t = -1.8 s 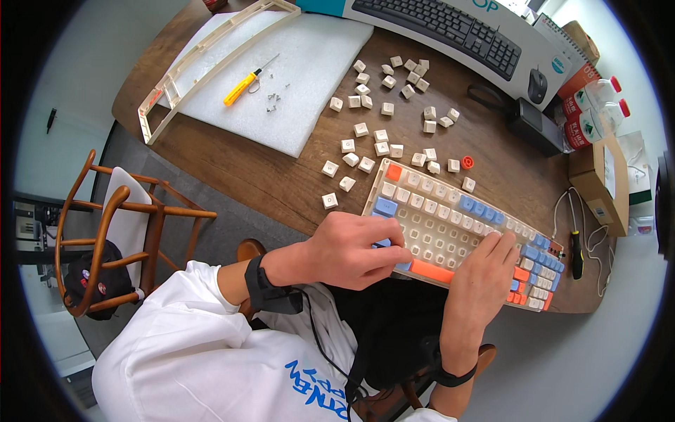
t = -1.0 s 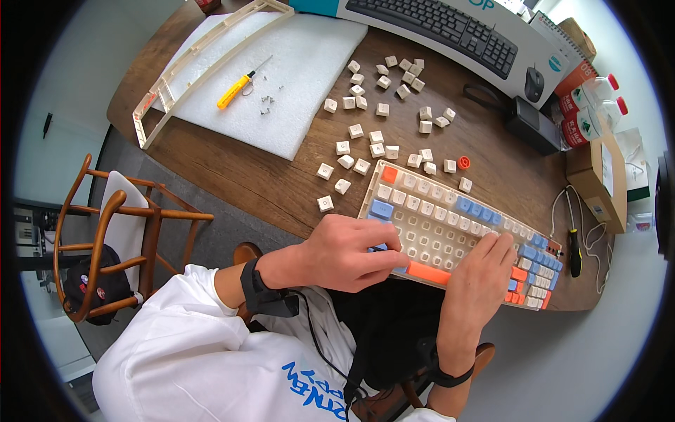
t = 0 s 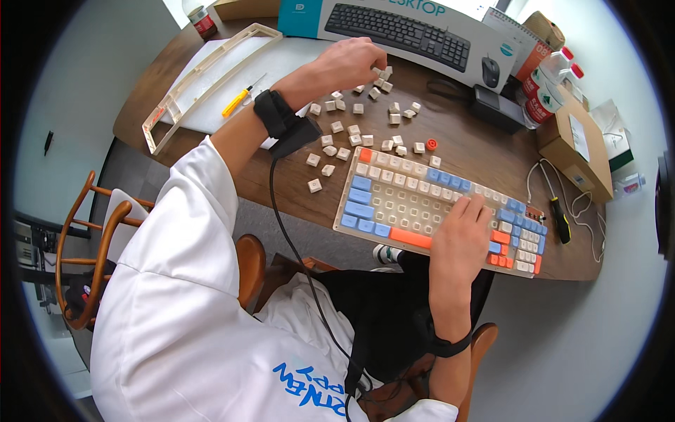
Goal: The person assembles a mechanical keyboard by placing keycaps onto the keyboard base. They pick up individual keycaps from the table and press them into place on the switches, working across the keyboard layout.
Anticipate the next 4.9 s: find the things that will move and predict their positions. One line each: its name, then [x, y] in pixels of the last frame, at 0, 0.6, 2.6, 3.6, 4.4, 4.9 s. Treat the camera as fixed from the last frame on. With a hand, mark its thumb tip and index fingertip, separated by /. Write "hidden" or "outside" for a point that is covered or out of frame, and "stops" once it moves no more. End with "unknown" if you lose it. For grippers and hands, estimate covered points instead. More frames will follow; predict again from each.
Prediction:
cream keycap: [393, 108] [393, 108] [409, 100] [504, 206] [492, 207] [487, 207]
cream keycap: [379, 82] [379, 82] [363, 57] hidden [364, 56] [350, 43]
left hand: [374, 76]/[380, 68] [371, 77]/[371, 75] [360, 59]/[365, 50] [359, 56]/[359, 47] [358, 60]/[367, 50] [348, 50]/[353, 39]
right hand: [457, 215]/[463, 209] [457, 215]/[463, 211] [414, 106]/[417, 99] [499, 215]/[505, 202] [491, 215]/[490, 202] [484, 219]/[486, 203]

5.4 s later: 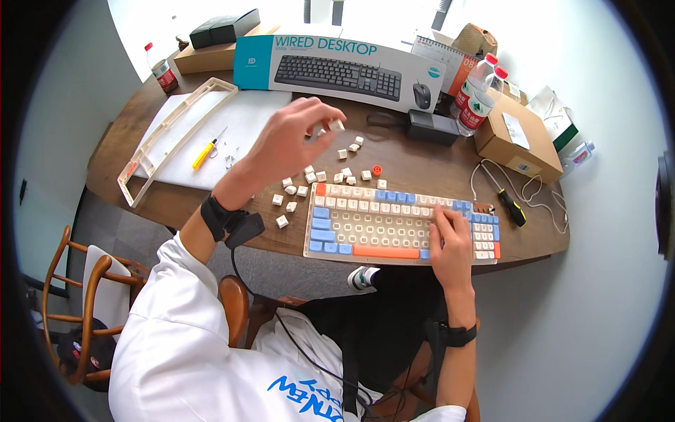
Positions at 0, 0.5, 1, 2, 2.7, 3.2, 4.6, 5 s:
cream keycap: [336, 126] [412, 199] [431, 201] [443, 204] [440, 212] [444, 220] [435, 228] [446, 222]
left hand: [332, 133]/[337, 121] [408, 204]/[413, 190] [427, 203]/[427, 192] [432, 208]/[434, 202] [435, 211]/[438, 203] [436, 221]/[444, 209] [429, 230]/[432, 223] [436, 224]/[443, 214]
right hand: [435, 225]/[436, 206] [476, 220]/[477, 207] stops

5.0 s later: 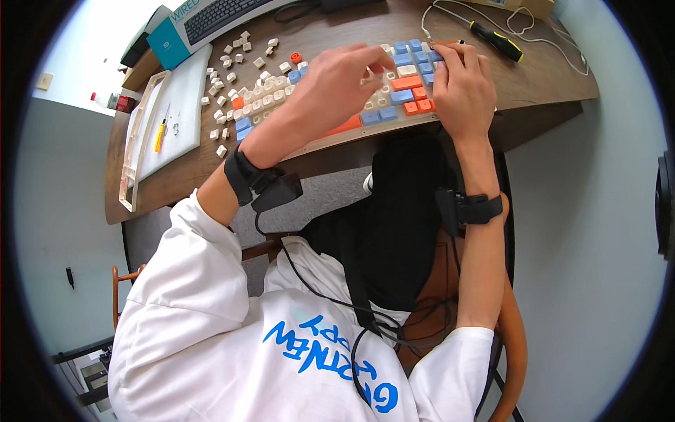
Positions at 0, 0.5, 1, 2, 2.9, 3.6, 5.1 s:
cream keycap: [388, 73] [381, 62] [381, 61] [366, 67] hidden hidden hidden
left hand: [382, 82]/[387, 68] [381, 66]/[388, 48] [379, 66]/[381, 52] [327, 68]/[333, 59] [207, 128]/[204, 117] [206, 143]/[207, 137] [208, 146]/[208, 140]
right hand: [441, 62]/[436, 48] [440, 63]/[435, 48] [441, 63]/[435, 48] [444, 65]/[439, 48] [396, 84]/[385, 66] [394, 81]/[385, 65] [400, 89]/[394, 65]

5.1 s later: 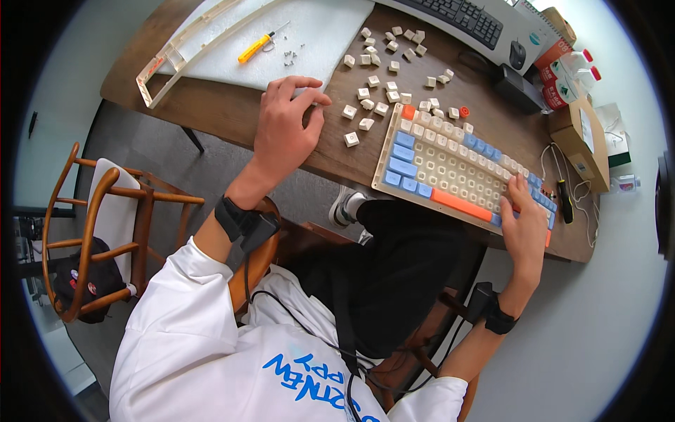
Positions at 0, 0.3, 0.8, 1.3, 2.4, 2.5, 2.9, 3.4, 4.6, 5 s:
cream keycap: [366, 33] [366, 33] [366, 33] [366, 33] [366, 33] [366, 33] [366, 33] [366, 33] [366, 20] [418, 104]
left hand: [316, 108]/[322, 103] [315, 108]/[321, 104] [336, 104]/[341, 91] [351, 114]/[361, 100] [346, 117]/[362, 105] [347, 117]/[362, 106] [350, 117]/[362, 107] [348, 111]/[362, 96] [370, 26]/[372, 23] [415, 108]/[418, 90]
right hand: [507, 200]/[512, 178] [507, 200]/[514, 179] [507, 201]/[515, 180] [507, 202]/[514, 182] [504, 204]/[513, 183] [504, 203]/[512, 183] [503, 202]/[513, 183] [503, 203]/[513, 182] [492, 199]/[508, 179] [494, 195]/[509, 176]

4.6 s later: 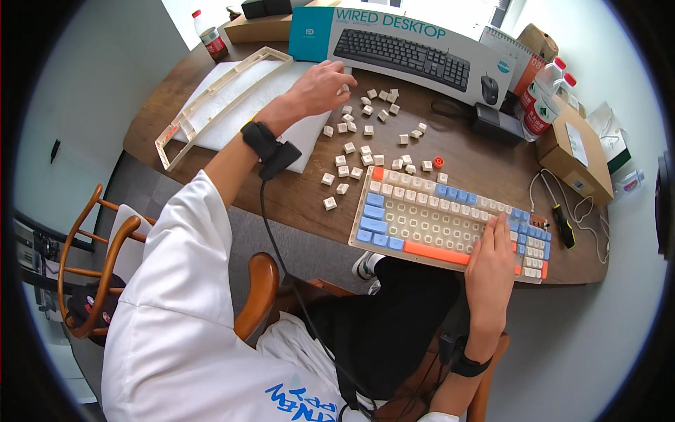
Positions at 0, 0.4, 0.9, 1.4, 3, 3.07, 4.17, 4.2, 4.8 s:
cream keycap: [345, 88] [386, 165] [391, 197] hidden [392, 200] [392, 200] hidden hidden hidden
left hand: [348, 92]/[351, 89] [382, 168]/[385, 151] [388, 201]/[390, 186] [379, 199]/[382, 193] [385, 198]/[384, 189] [386, 199]/[384, 190] [388, 204]/[386, 194] [387, 205]/[386, 195] [380, 207]/[387, 202]

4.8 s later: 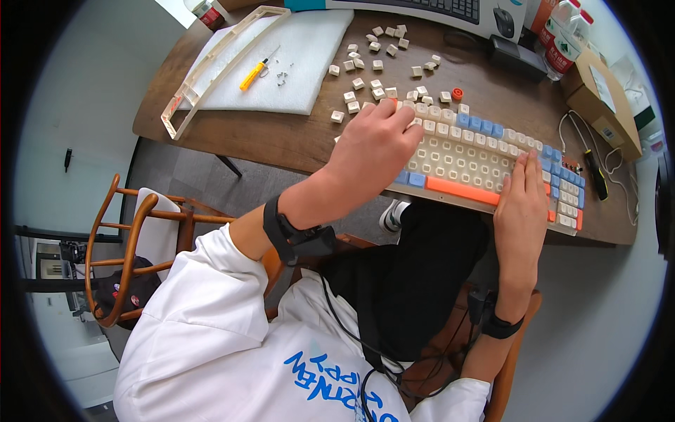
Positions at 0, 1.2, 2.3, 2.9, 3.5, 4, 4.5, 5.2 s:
cream keycap: hidden [356, 126] [359, 128] [391, 157] [425, 185] [424, 139] stops
left hand: [397, 144]/[404, 137] [411, 201]/[415, 153] [355, 136]/[355, 117] [395, 164]/[368, 154] [410, 179]/[405, 192] [294, 91]/[304, 107] [299, 95]/[308, 113] [306, 99]/[311, 117]
right hand: [510, 177]/[524, 153] [515, 184]/[528, 159] [513, 186]/[527, 158] [508, 184]/[519, 152] [417, 195]/[426, 169] [429, 145]/[429, 131] [429, 147]/[430, 135] [438, 157]/[431, 139]

